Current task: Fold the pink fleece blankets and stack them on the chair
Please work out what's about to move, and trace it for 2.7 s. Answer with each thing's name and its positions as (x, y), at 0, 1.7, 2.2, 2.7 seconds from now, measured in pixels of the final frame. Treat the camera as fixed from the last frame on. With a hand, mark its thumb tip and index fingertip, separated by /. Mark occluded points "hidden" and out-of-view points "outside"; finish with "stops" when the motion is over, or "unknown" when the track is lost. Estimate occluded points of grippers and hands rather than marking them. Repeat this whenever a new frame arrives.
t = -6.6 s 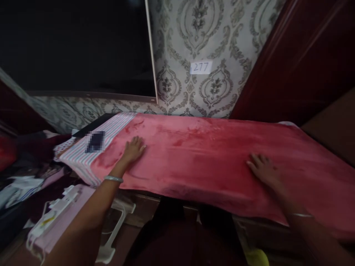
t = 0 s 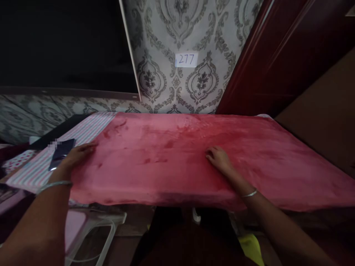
pink fleece blanket: (191, 157) (182, 156) (182, 158) (192, 159)
right hand: (208, 155)/(206, 153) (208, 150)/(205, 150) (210, 151)/(207, 153) (217, 149)/(215, 151)

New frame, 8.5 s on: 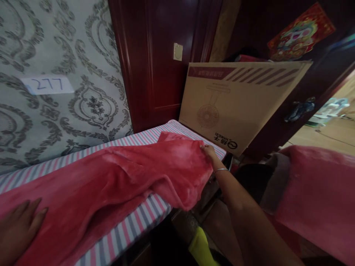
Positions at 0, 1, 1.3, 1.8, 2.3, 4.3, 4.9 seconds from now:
pink fleece blanket: (94, 188) (60, 213) (16, 246) (4, 264) (24, 249) (147, 151) (162, 156)
right hand: (199, 144)/(199, 148) (146, 112)/(142, 105) (66, 221)/(52, 230) (118, 208)/(104, 198) (163, 167)/(159, 153) (236, 93)/(232, 91) (212, 124)/(214, 124)

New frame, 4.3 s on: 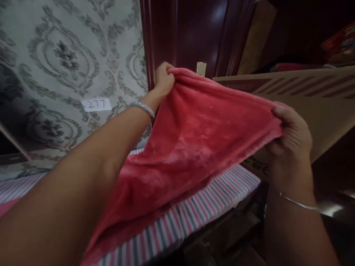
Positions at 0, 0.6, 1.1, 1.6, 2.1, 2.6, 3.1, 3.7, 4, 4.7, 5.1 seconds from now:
pink fleece blanket: (161, 166) (179, 171) (175, 181) (177, 177) (161, 164) (165, 164) (164, 164) (172, 171) (180, 172) (185, 173) (178, 171)
left hand: (169, 76)/(175, 71) (197, 119)/(201, 114) (184, 138)/(183, 138) (184, 140)/(181, 141) (201, 158)/(201, 157) (206, 174)/(206, 175) (207, 174)/(208, 176) (190, 138)/(188, 135) (192, 134)/(188, 137) unknown
right hand: (273, 109)/(267, 106) (241, 142)/(244, 142) (233, 152)/(235, 153) (233, 155)/(234, 154) (235, 155)/(232, 154) (237, 154)/(234, 153) (235, 155)/(235, 155) (232, 156)/(234, 157) (232, 157)/(234, 157) (235, 154)/(235, 151) (236, 157)/(235, 153)

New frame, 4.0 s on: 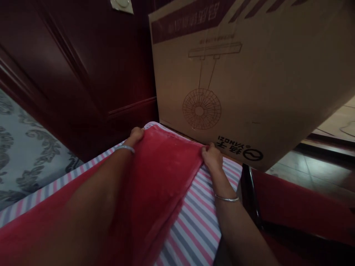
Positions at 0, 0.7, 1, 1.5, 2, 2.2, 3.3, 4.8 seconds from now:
pink fleece blanket: (139, 199) (150, 193) (135, 198) (78, 223) hidden hidden hidden hidden
right hand: (204, 148)/(206, 146) (206, 144)/(206, 139) (208, 146)/(206, 141) (209, 148)/(206, 143) (208, 149)/(210, 146) (206, 152)/(210, 149) (212, 147)/(211, 144) (220, 162)/(222, 154)

